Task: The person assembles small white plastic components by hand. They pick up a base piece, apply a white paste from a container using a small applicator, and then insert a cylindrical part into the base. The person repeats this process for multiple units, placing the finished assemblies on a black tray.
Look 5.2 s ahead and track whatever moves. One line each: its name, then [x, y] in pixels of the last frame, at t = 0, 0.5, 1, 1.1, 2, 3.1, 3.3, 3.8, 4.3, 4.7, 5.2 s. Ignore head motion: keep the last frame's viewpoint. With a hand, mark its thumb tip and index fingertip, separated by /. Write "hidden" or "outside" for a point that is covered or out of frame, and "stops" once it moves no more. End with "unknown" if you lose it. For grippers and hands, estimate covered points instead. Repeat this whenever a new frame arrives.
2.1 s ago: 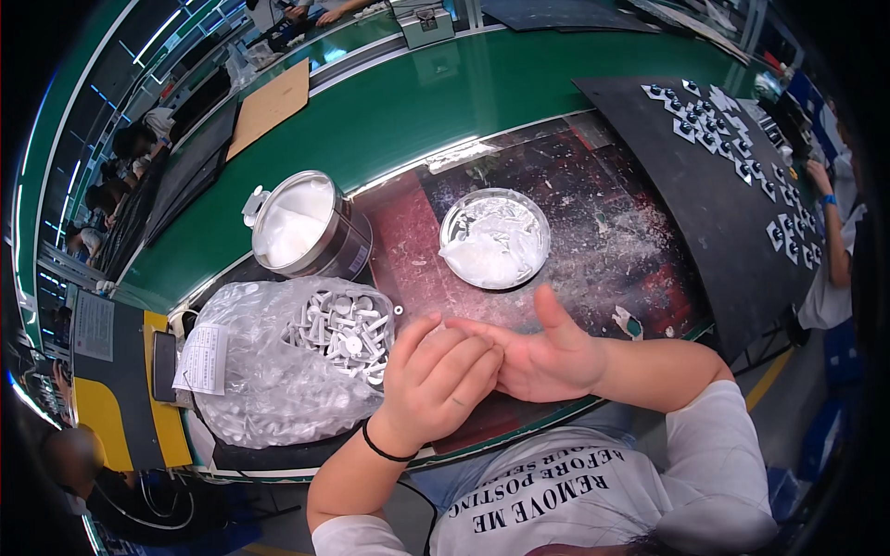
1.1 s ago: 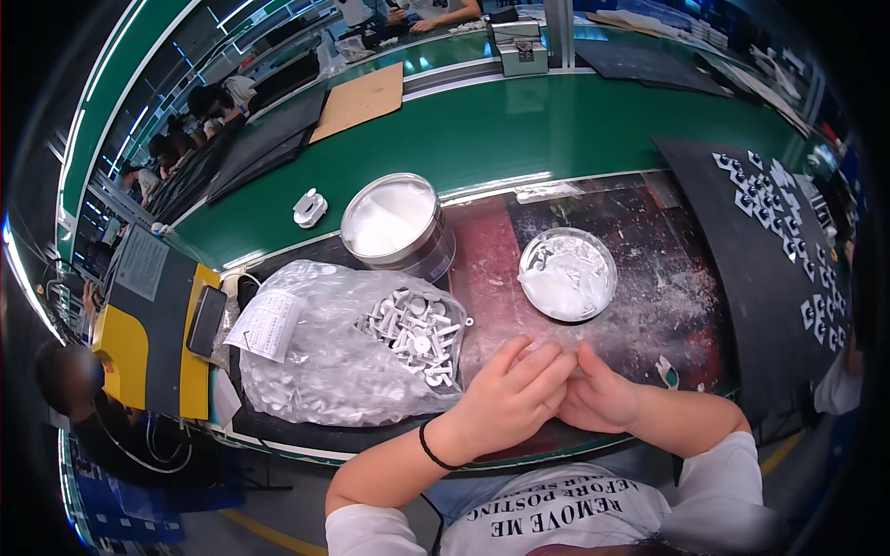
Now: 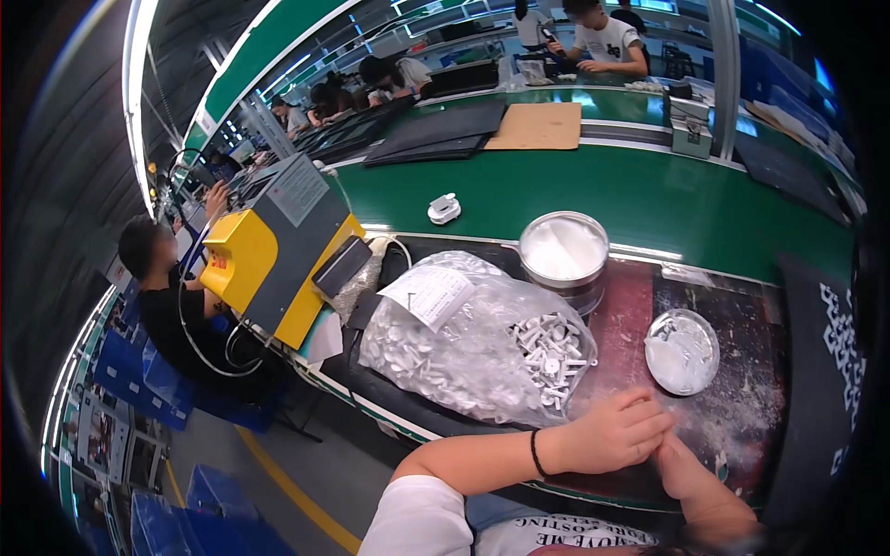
left hand: [643, 448]/[662, 429] [655, 457]/[668, 434] [613, 524]/[622, 512] [608, 525]/[614, 515] [638, 455]/[648, 440] [638, 459]/[647, 441] [639, 459]/[647, 441] [642, 461]/[654, 438] [635, 459]/[653, 434] [640, 454]/[651, 438] [642, 445]/[655, 432]
right hand: [663, 448]/[636, 402] [685, 433]/[639, 396] [713, 428]/[659, 396] [707, 430]/[654, 402] [700, 433]/[622, 429] [700, 433]/[621, 424] [695, 436]/[621, 423] [693, 437]/[621, 427] [677, 437]/[608, 432] [684, 435]/[609, 422] [699, 400]/[628, 397]

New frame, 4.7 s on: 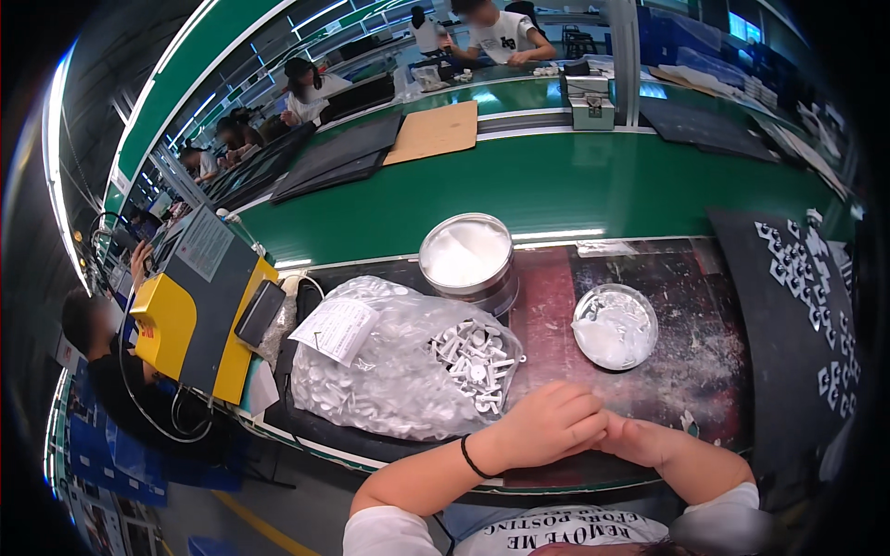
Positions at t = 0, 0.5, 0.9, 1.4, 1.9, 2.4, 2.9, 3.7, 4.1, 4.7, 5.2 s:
right hand: [633, 412]/[553, 414] [642, 373]/[568, 385] [642, 376]/[569, 383] [640, 388]/[567, 382] unknown

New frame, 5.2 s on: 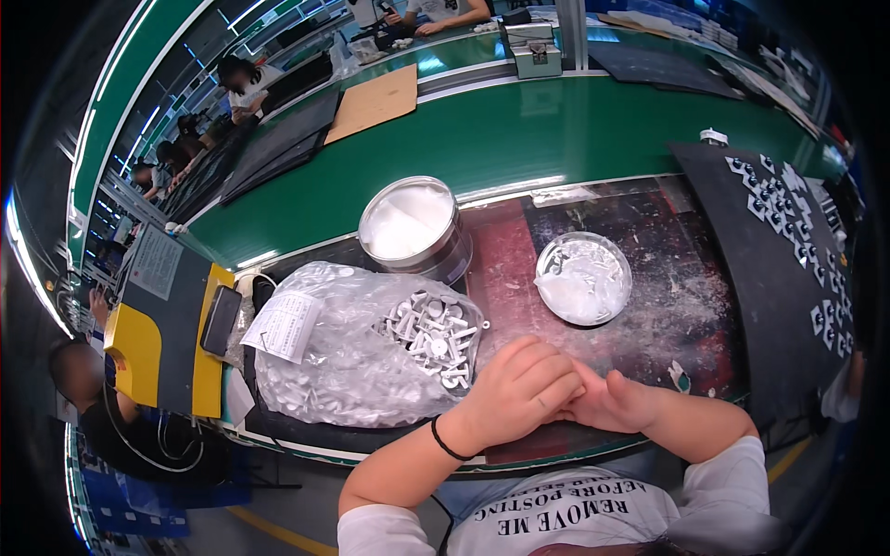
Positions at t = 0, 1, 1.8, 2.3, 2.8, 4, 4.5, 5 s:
round white plastic base: [713, 138] [713, 138] [713, 138] [713, 138] [713, 138] [713, 138] [611, 135] [586, 124]
left hand: [575, 393]/[576, 379] [565, 398]/[577, 379] [567, 396]/[575, 378] [572, 395]/[577, 378] [561, 398]/[576, 378] [559, 413]/[574, 404] [568, 427]/[579, 411] [570, 424]/[581, 408]

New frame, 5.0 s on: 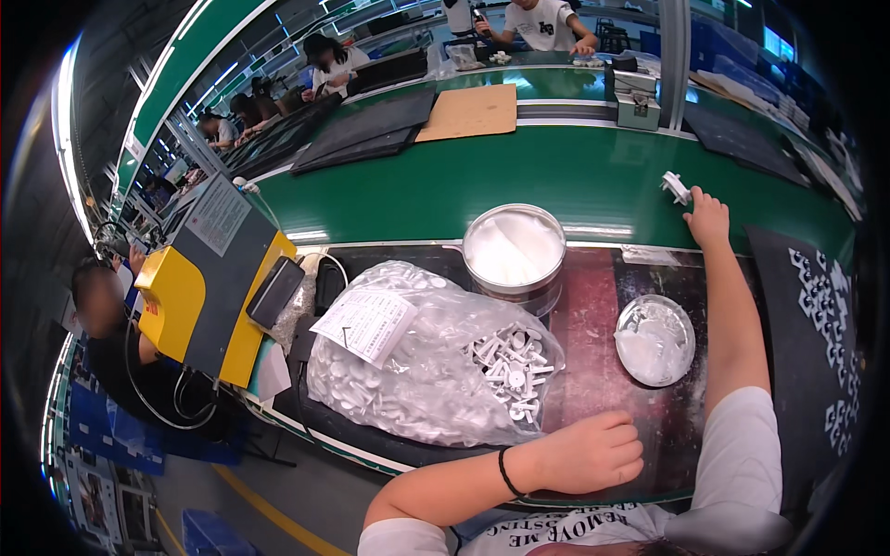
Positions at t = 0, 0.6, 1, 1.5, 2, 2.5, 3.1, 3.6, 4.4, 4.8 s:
round white plastic base: [676, 188] [629, 185] [614, 183] [636, 179] [665, 435] [652, 459] [644, 455] [651, 457] stops
square white plate with black lens: [832, 418] [832, 418] [832, 418] [832, 418] [832, 418] [832, 418] [832, 418] [827, 414] [657, 466] [654, 435]
left hand: [616, 473]/[630, 460] [610, 474]/[630, 458] [613, 473]/[629, 459] [619, 467]/[633, 454] [614, 423]/[633, 405] [617, 475]/[641, 425] [602, 479]/[633, 409] [603, 483]/[639, 406] [622, 481]/[635, 478] [633, 442]/[621, 439]
right hand: [688, 218]/[696, 197] [651, 212]/[658, 171] [612, 207]/[609, 174] [637, 203]/[636, 161] [652, 469]/[686, 404] [634, 492]/[665, 450] [756, 465]/[774, 443] [816, 424]/[841, 400] [648, 489]/[661, 426] [634, 475]/[671, 424]

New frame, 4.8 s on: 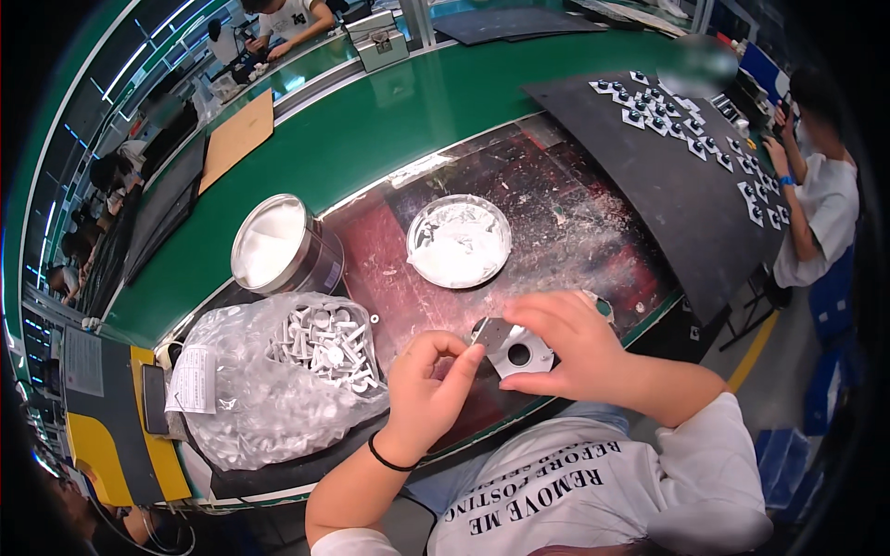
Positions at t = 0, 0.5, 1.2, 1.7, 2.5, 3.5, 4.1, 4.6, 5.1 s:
square white plate with black lens: [492, 335] [514, 333] [514, 358] [513, 358] [513, 357] [519, 352] stops
left hand: [482, 352]/[468, 355] [494, 368]/[463, 356] [522, 389]/[495, 319] [522, 391]/[493, 317] [520, 391]/[492, 314] [348, 340]/[337, 323] [348, 308]/[337, 312] [444, 349]/[438, 339] [446, 356]/[448, 342]
right hand: [512, 381]/[506, 313] [524, 359]/[509, 324] [543, 380]/[524, 360] [541, 377]/[521, 360] [540, 377]/[524, 359] [565, 351]/[560, 335] [553, 320]/[547, 309] [453, 310]/[445, 314] [462, 328]/[456, 330]

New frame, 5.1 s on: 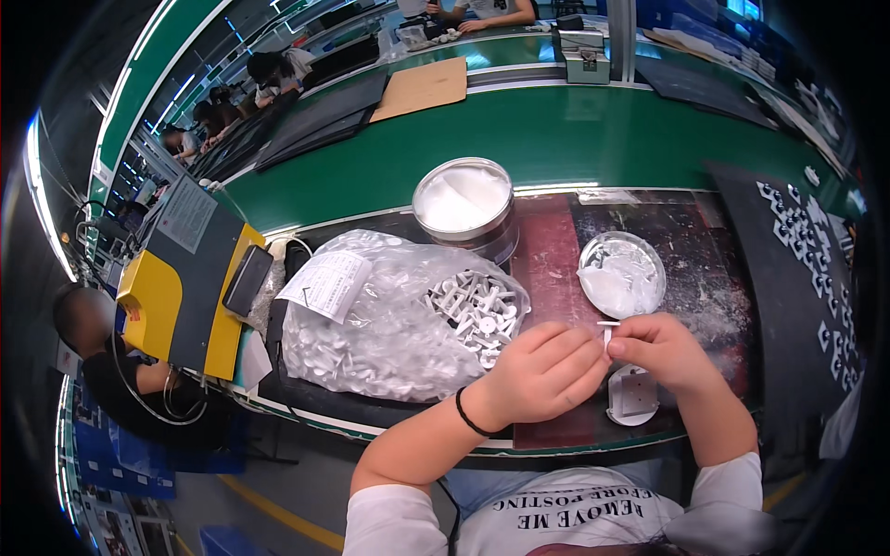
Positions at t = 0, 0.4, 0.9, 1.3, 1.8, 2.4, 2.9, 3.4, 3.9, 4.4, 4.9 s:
white plastic pin with round head: [608, 334] [655, 295] [660, 292] [656, 296] [657, 296] [657, 297] [661, 289] [669, 280] [662, 336] [644, 357] [640, 364]
left hand: [589, 368]/[603, 356] [590, 366]/[598, 356] [579, 356]/[587, 346] [578, 355]/[589, 346] [579, 355]/[589, 346] [578, 355]/[589, 345] [579, 357]/[588, 346] [581, 358]/[592, 349] [583, 366]/[595, 353] [608, 430]/[634, 341] [605, 429]/[639, 338]
right hand: [609, 350]/[599, 350] [654, 317]/[649, 298] [671, 298]/[673, 289] [667, 302]/[669, 294] [667, 303]/[668, 296] [666, 303]/[668, 298] [670, 295]/[670, 290] [673, 292]/[668, 285] [668, 342]/[658, 333] [637, 366]/[631, 351] [634, 372]/[626, 358]

